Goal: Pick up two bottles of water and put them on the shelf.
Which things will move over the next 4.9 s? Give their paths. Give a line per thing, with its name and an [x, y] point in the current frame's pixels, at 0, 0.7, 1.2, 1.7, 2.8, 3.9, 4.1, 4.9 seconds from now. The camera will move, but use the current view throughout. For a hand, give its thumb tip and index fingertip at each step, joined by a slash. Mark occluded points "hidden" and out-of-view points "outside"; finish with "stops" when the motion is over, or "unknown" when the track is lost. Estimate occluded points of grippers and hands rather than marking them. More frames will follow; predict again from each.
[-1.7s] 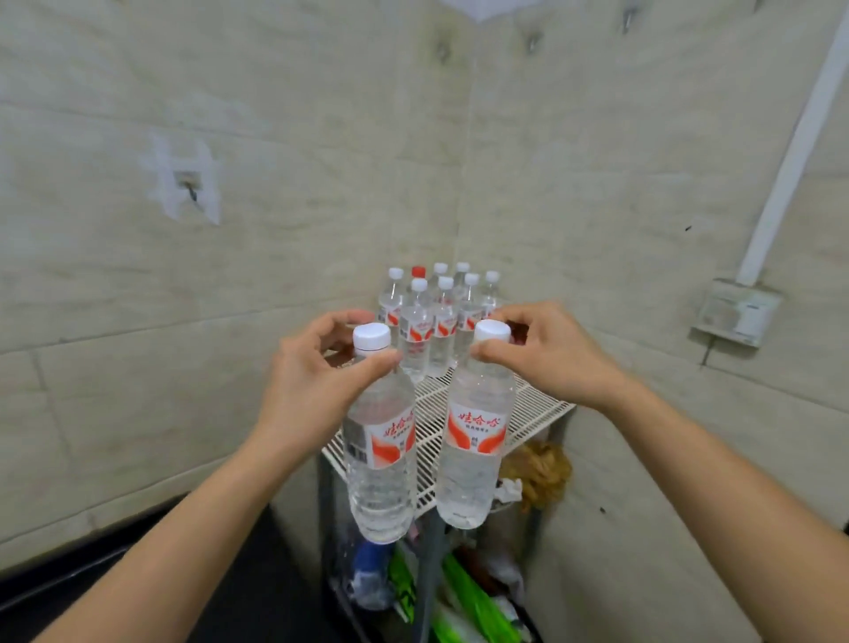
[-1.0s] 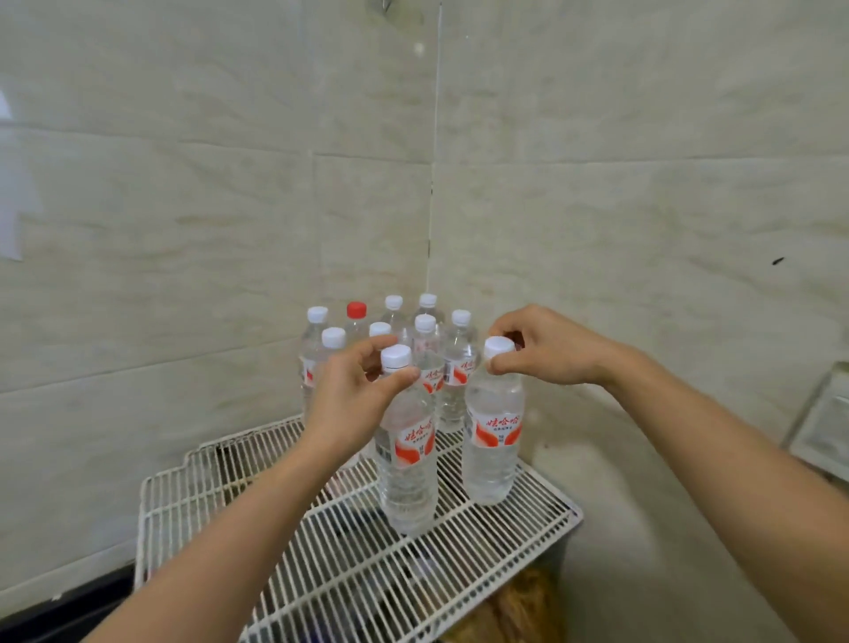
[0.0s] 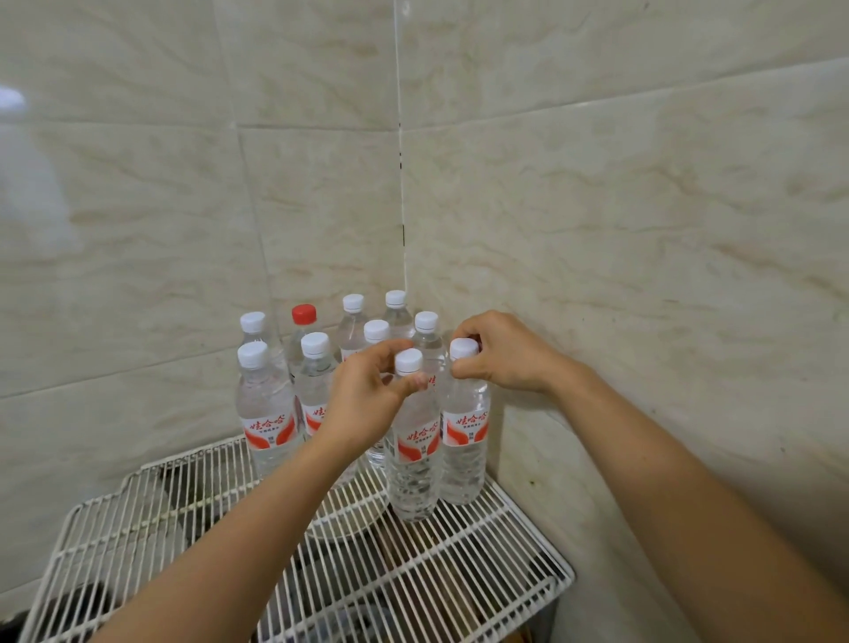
left hand: [428, 376]/[419, 341] [430, 383]/[416, 333] [370, 401]/[351, 352] outside unknown
right hand: [456, 371]/[468, 364] [461, 375]/[463, 352] [426, 343]/[427, 309] outside/[5, 550] unknown

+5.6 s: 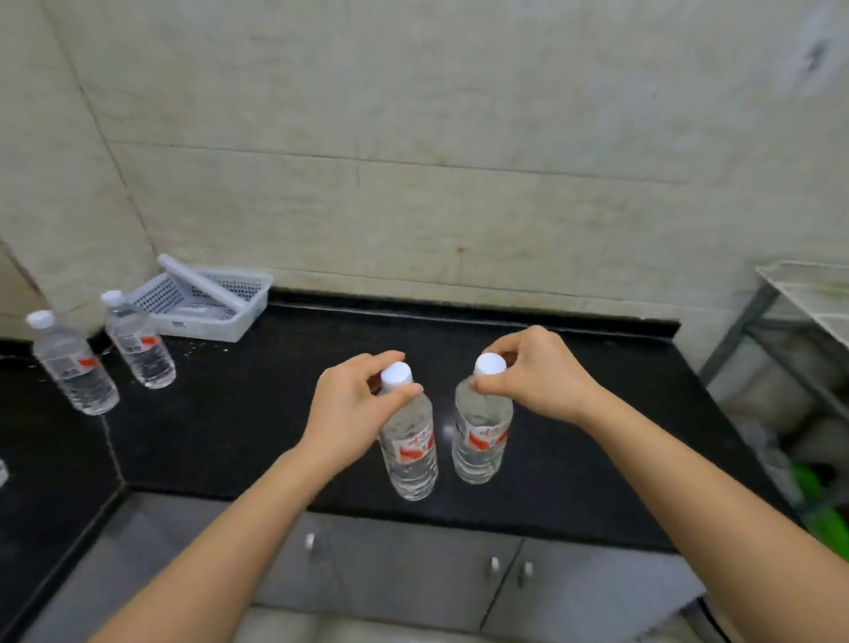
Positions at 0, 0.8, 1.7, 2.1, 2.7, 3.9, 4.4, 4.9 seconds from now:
clear water bottle with white cap: [407, 435] outside outside outside outside outside hidden hidden
clear water bottle with white cap: [482, 423] outside outside outside outside outside hidden hidden
left hand: [420, 387]/[406, 353] outside outside outside outside outside [639, 334]/[612, 316] [371, 465]/[311, 445]
right hand: [472, 383]/[478, 377] outside outside outside outside outside [696, 320]/[677, 295] [432, 425]/[408, 373]

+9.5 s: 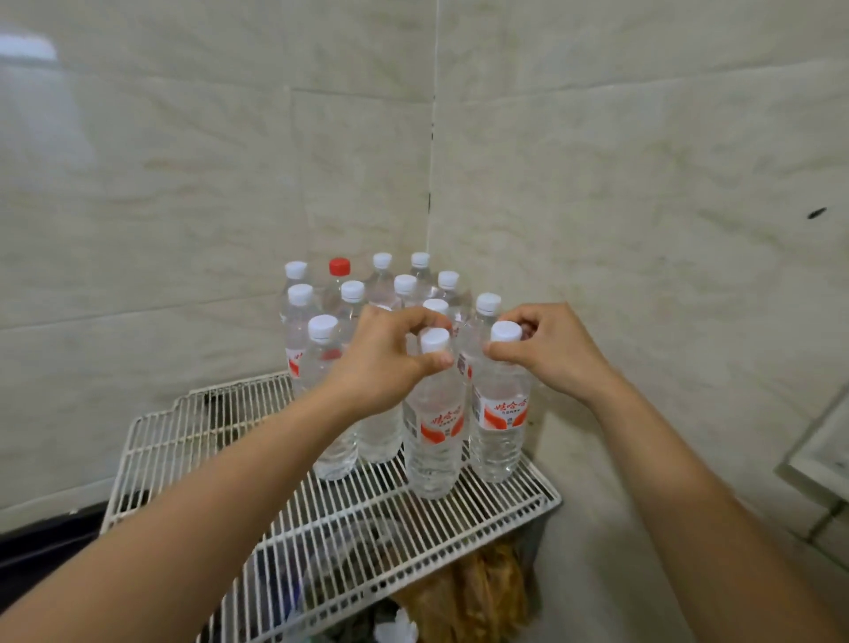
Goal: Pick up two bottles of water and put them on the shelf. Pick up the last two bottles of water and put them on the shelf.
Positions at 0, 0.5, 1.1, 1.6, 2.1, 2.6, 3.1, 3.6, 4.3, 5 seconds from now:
clear water bottle with white cap: [435, 418] [452, 411] [462, 411] stops
left hand: [455, 356]/[454, 329] [472, 347]/[469, 319] [482, 346]/[474, 309] [448, 337]/[444, 299] [21, 483]/[39, 437] unknown
right hand: [479, 350]/[490, 338] [494, 346]/[501, 337] [507, 342]/[534, 350] [501, 314]/[507, 313] [121, 436]/[142, 418] unknown

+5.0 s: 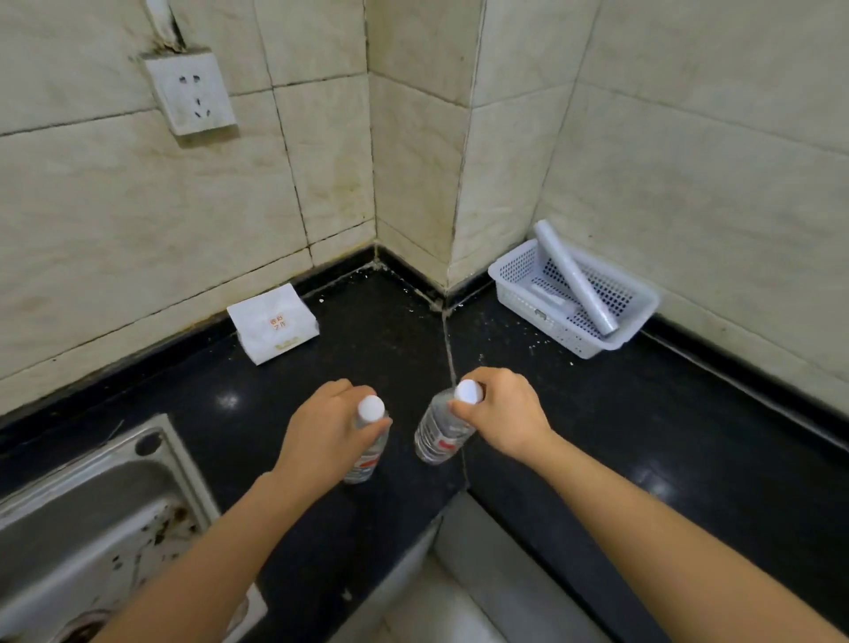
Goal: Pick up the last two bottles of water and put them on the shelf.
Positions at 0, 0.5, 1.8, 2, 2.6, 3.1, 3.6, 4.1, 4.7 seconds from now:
clear water bottle with white cap: [365, 441] [700, 598] hidden hidden hidden hidden hidden hidden hidden
clear water bottle with white cap: [446, 424] outside hidden hidden hidden hidden hidden hidden hidden
left hand: [388, 414]/[377, 408] outside/[841, 624] unknown
right hand: [454, 404]/[461, 394] outside unknown

